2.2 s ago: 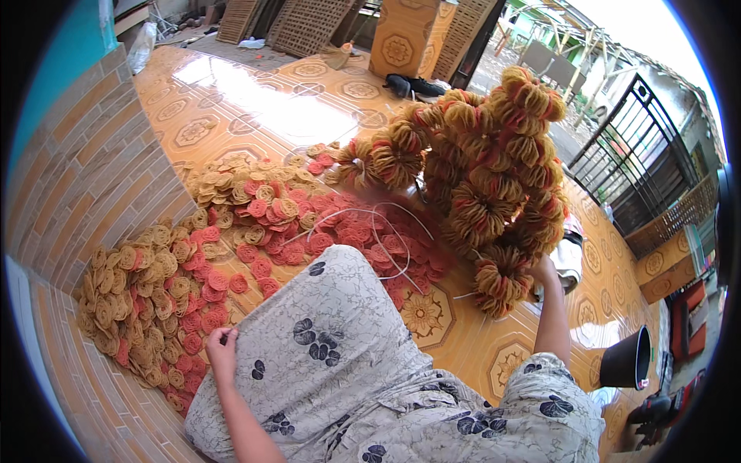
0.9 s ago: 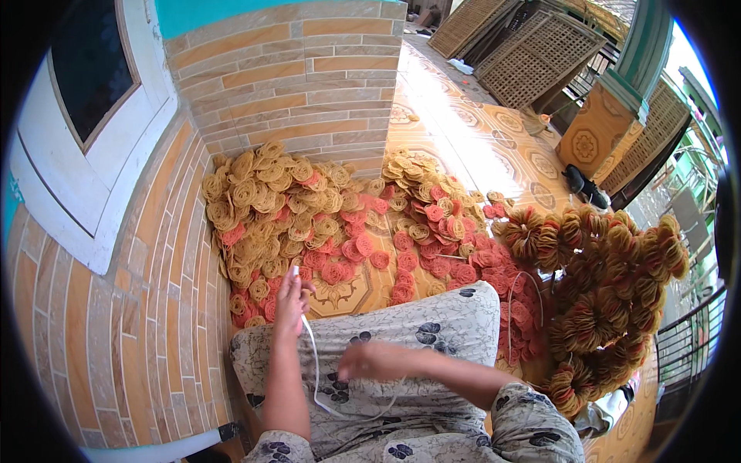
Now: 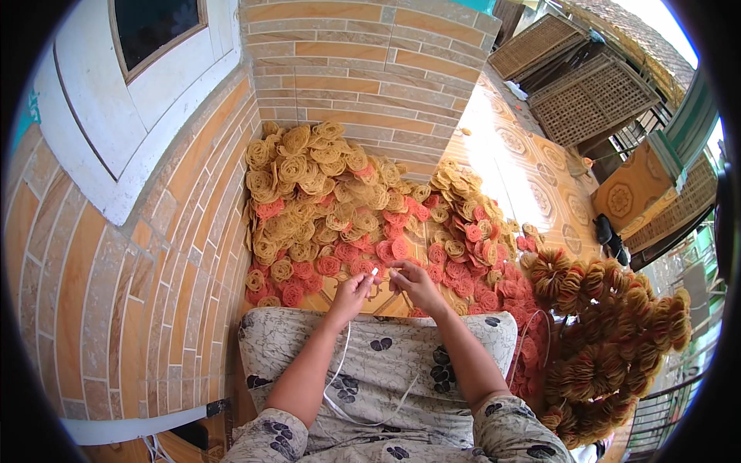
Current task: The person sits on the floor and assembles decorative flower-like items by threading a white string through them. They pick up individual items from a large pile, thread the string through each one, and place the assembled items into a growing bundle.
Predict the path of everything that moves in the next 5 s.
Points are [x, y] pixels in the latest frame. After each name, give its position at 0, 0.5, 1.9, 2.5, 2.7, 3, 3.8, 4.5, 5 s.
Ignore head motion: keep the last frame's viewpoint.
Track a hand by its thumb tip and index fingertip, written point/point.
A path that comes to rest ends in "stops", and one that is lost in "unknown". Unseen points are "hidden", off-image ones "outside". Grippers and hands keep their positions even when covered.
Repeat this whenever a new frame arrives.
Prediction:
left hand: [371, 277]/[378, 281] [370, 278]/[376, 285] [357, 272]/[357, 271] [354, 270]/[354, 270] [352, 270]/[352, 272] [350, 270]/[347, 276] stops
right hand: [395, 269]/[391, 270] [381, 282]/[381, 282] [403, 261]/[406, 262] [400, 265]/[401, 266] [396, 267]/[398, 267] [391, 269]/[393, 269] stops

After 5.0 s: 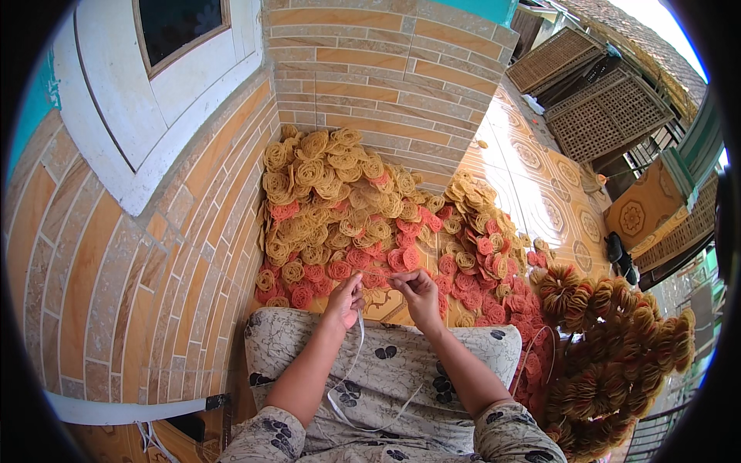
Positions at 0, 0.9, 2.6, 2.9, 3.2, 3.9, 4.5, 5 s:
white string with threading needle: [340, 382] [348, 373] hidden [312, 324] [354, 326] [358, 321] [355, 325] [353, 326]
yellow spiral rosette: hidden hidden [372, 304] [372, 304] [404, 279] [400, 256] [386, 285] [387, 285]
yellow spiral rosette: hidden hidden hidden hidden [413, 247] [413, 247] [408, 250] [389, 281]
right hand: [398, 280]/[401, 279] [394, 294]/[395, 293] [446, 244]/[463, 238] [378, 305]/[375, 285] [401, 279]/[408, 272] [412, 262]/[412, 261] [413, 254]/[419, 255] [415, 267]/[410, 259]

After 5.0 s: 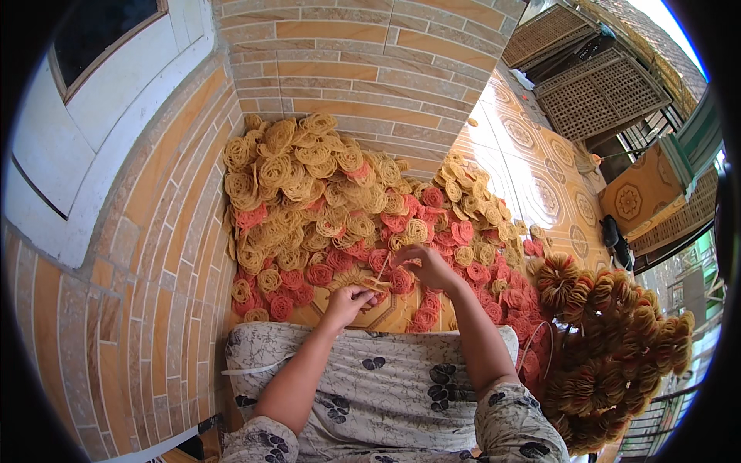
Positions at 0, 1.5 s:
right hand: [403, 266]/[397, 257] [403, 246]/[399, 244]

